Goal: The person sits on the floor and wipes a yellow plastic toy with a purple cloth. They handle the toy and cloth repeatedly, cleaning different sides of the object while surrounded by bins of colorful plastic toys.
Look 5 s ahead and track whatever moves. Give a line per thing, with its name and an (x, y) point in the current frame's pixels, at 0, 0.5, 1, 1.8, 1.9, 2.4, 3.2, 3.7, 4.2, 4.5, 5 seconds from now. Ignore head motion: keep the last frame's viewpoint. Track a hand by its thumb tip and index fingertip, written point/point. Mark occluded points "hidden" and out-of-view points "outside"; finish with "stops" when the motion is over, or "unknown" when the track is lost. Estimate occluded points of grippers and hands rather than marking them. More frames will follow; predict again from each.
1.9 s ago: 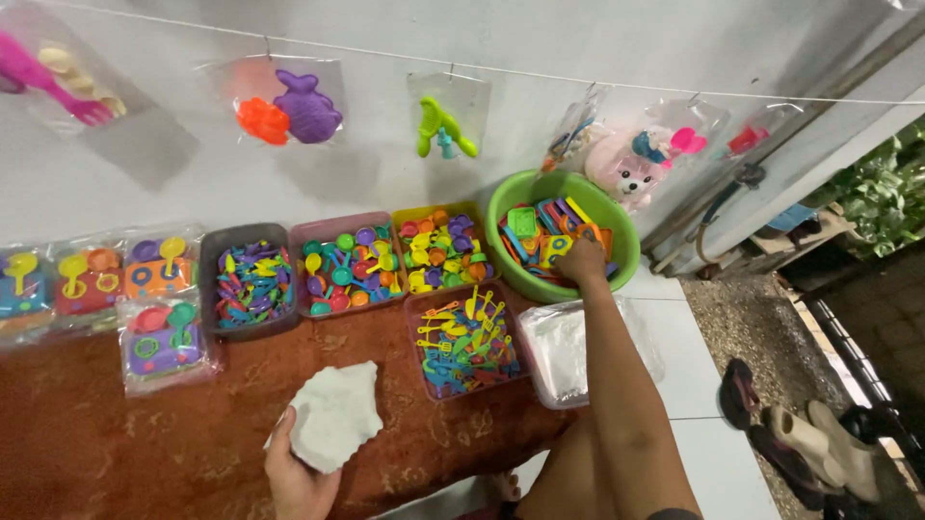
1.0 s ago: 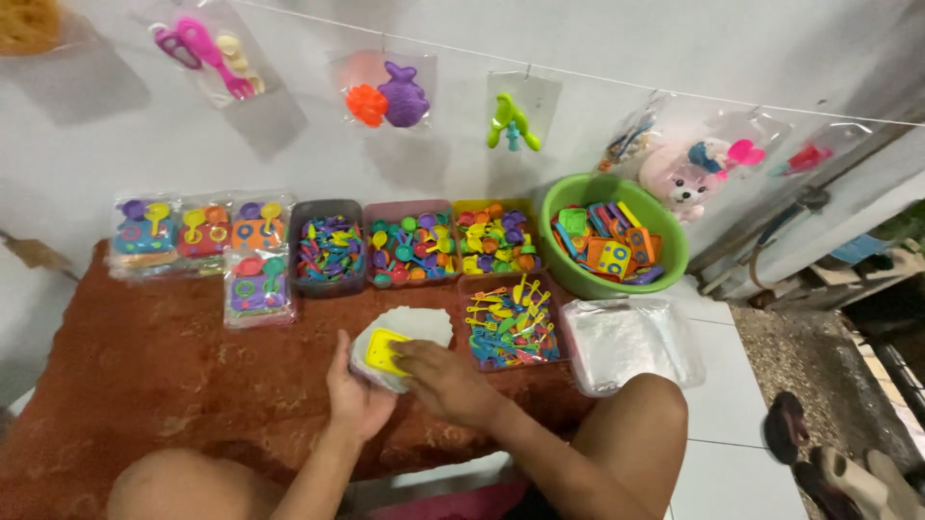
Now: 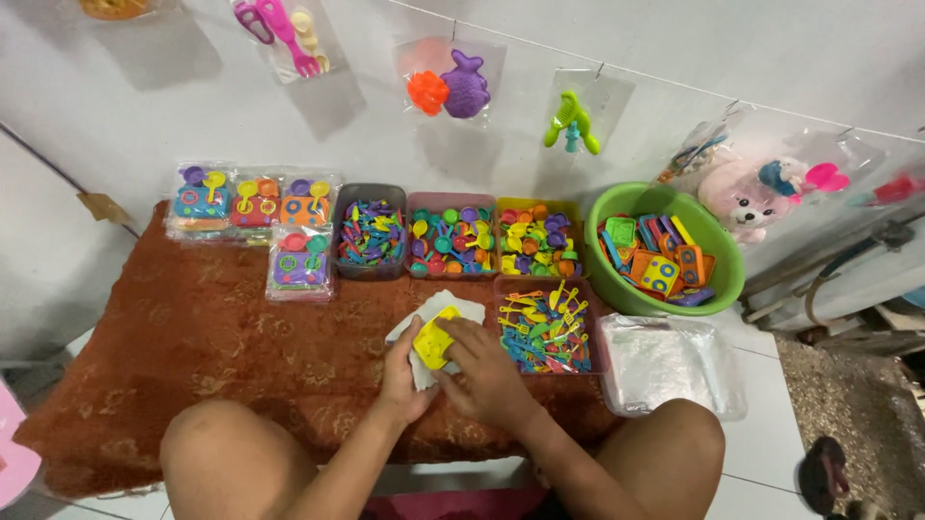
yellow toy stove: (437, 338) hidden hidden (433, 350) (427, 356) (431, 355) (432, 355) (432, 374) (432, 376) (417, 371) (409, 363)
purple and white cloth: (434, 329) (445, 312) (451, 333) (467, 318) (450, 323) (484, 348) (450, 321) (443, 319) (441, 330) (422, 330) (421, 332)
left hand: (420, 308)/(445, 321) (497, 388)/(459, 306) (405, 322)/(454, 329) (409, 320)/(440, 328) (415, 334)/(442, 325) (438, 336)/(437, 333) (449, 357)/(452, 347) (427, 348)/(434, 357) (398, 330)/(433, 319) (379, 326)/(409, 314) (374, 323)/(418, 317)
right hand: (429, 375)/(444, 362) (475, 325)/(473, 329) (467, 328)/(461, 324) (458, 356)/(452, 344) (440, 374)/(426, 339) (493, 320)/(494, 331) (464, 368)/(448, 341) (452, 380)/(431, 358) (449, 373)/(432, 367) (448, 385)/(428, 379) (441, 376)/(439, 378)

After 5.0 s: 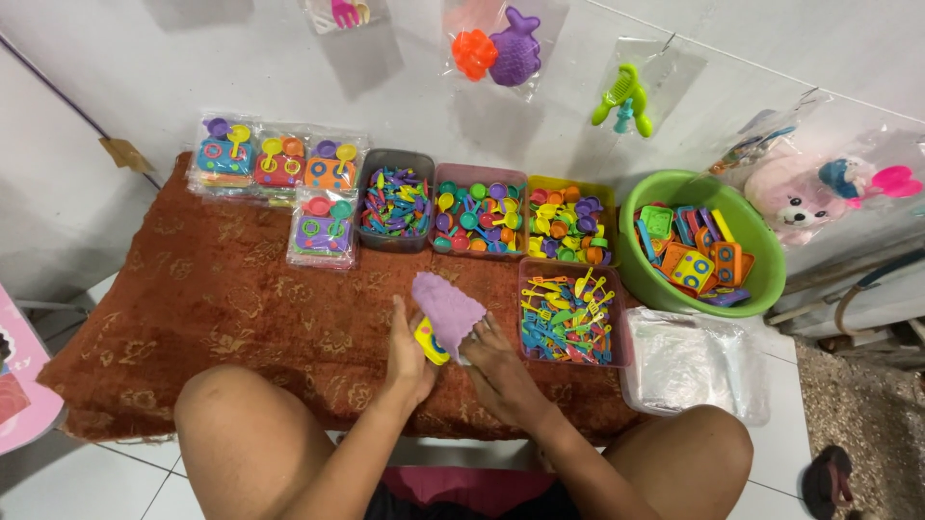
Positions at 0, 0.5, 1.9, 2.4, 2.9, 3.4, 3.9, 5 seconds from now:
yellow toy stove: (431, 341) (417, 332) (446, 328) (466, 328) (461, 329) (452, 324) (468, 333) (458, 319)
purple and white cloth: (447, 312) (437, 316) (468, 305) (476, 304) (480, 319) (481, 325) (488, 324) (487, 302)
left hand: (398, 298)/(442, 294) (386, 302)/(426, 292) (445, 319)/(441, 281) (474, 335)/(454, 289) (469, 351)/(464, 300) (472, 346)/(467, 306) (474, 367)/(465, 288) (444, 315)/(464, 305)
right hand: (464, 359)/(462, 360) (466, 372)/(438, 350) (478, 352)/(461, 349) (486, 343)/(472, 333) (496, 344)/(479, 317) (491, 350)/(474, 322) (501, 340)/(478, 318) (483, 348)/(471, 321)

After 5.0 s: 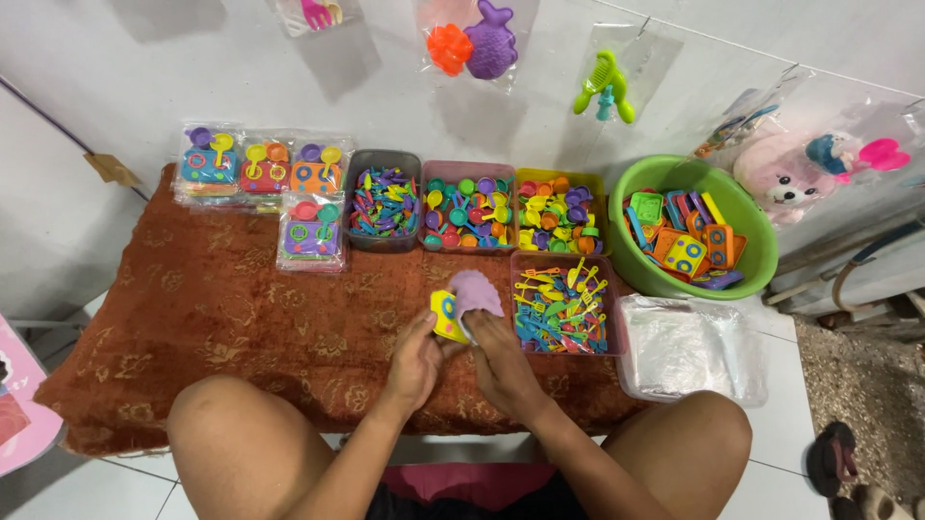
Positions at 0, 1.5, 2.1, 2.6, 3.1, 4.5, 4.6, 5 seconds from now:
yellow toy stove: (448, 316) (453, 320) (448, 320) (434, 312) (424, 306) (465, 319) (464, 324) (458, 330)
left hand: (433, 313)/(453, 302) (469, 332)/(450, 297) (454, 342)/(445, 294) (414, 312)/(434, 296) (409, 306)/(421, 285) (469, 333)/(459, 300) (475, 335)/(460, 296) (469, 363)/(441, 284)
right hand: (473, 344)/(460, 318) (480, 339)/(459, 314) (492, 335)/(470, 307) (485, 343)/(460, 314) (474, 351)/(449, 324) (498, 332)/(468, 306) stops

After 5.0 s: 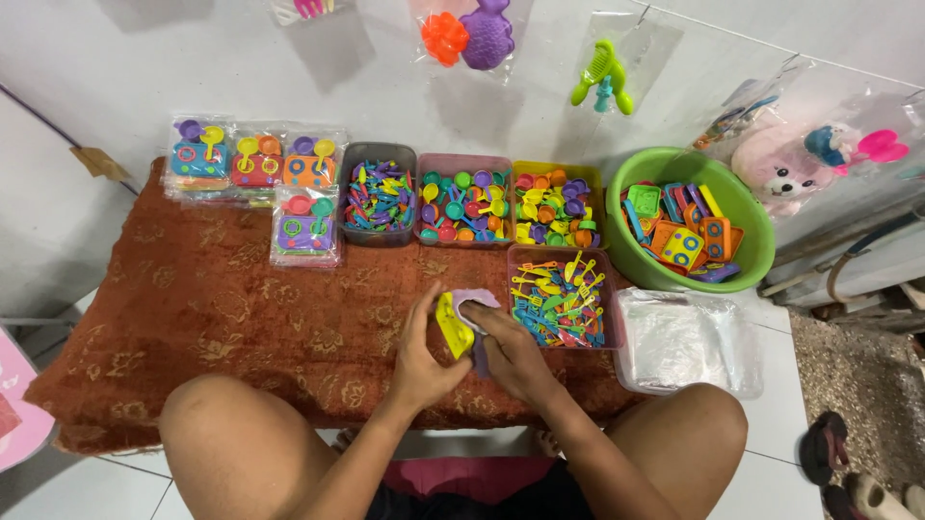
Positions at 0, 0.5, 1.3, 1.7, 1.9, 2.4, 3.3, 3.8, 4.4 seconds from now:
yellow toy stove: (454, 326) (428, 315) (436, 312) (404, 295) (435, 304) (422, 301) (436, 317) stops
purple and white cloth: (476, 311) (476, 307) (468, 341) (467, 316) (473, 302) (476, 326) (463, 303) (455, 307) (461, 301)
left hand: (465, 360)/(437, 281) (411, 319)/(427, 299) (416, 307)/(428, 308) (385, 290)/(408, 290) (409, 297)/(442, 293) (400, 299)/(434, 293) (421, 309)/(454, 313) (436, 299)/(448, 284) (434, 297)/(466, 313)
right hand: (493, 331)/(460, 312) (489, 336)/(458, 313) (478, 335)/(458, 305) (485, 323)/(472, 302) (464, 331)/(448, 306) (499, 307)/(485, 294) (461, 346)/(447, 322) (469, 352)/(450, 333) (459, 348)/(446, 319)

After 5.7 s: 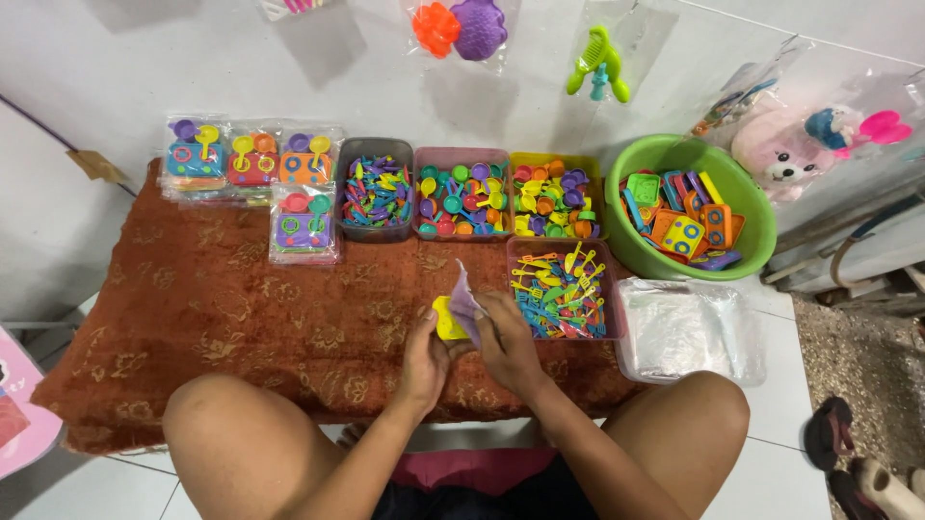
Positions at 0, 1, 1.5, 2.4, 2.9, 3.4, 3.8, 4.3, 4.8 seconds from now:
purple and white cloth: (464, 303) (468, 306) (456, 324) (453, 325) (447, 361) (447, 366) (444, 361) (451, 354) (450, 339)
left hand: (431, 309)/(450, 310) (430, 306)/(449, 287) (425, 297)/(455, 310) (421, 299)/(446, 280) (421, 308)/(453, 286) (429, 311)/(460, 290) (423, 308)/(448, 284) (427, 287)/(466, 302) (427, 285)/(459, 323)
right hand: (483, 312)/(465, 299) (482, 309)/(468, 296) (474, 323)/(457, 317) (463, 341)/(440, 326) (458, 350)/(445, 337) (457, 352)/(438, 338) (449, 353)/(436, 335) (448, 342)/(431, 323) (454, 353)/(437, 327)

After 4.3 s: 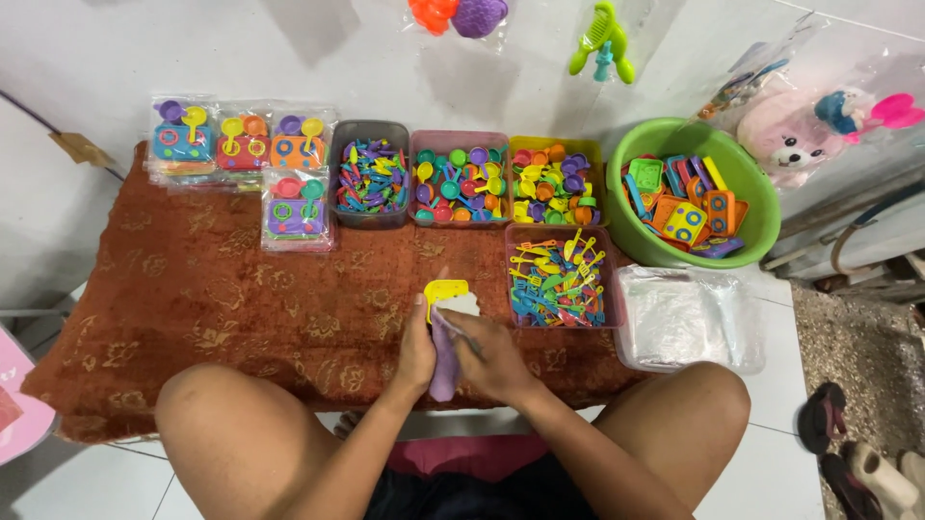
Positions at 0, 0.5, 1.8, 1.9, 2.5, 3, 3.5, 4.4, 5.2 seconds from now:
yellow toy stove: (444, 295) (438, 293) (433, 309) (435, 308) (443, 303) (439, 309) (437, 307) (414, 294) (419, 307)
purple and white cloth: (449, 344) (448, 329) (445, 295) (449, 287) (471, 289) (454, 293) (455, 297) (462, 299) (446, 335)
left hand: (424, 277)/(464, 292) (423, 275)/(457, 314) (429, 298)/(443, 285) (425, 299)/(438, 289) (425, 296)/(437, 284) (423, 305)/(448, 291) (424, 300)/(445, 286) (393, 290)/(412, 274) (400, 282)/(426, 272)
right hand: (446, 332)/(429, 312) (452, 343)/(435, 316) (460, 326)/(444, 303) (459, 332)/(443, 308) (499, 294)/(487, 279) (467, 315)/(453, 300) (463, 320)/(452, 303) (503, 287)/(495, 273) (436, 346)/(432, 326)

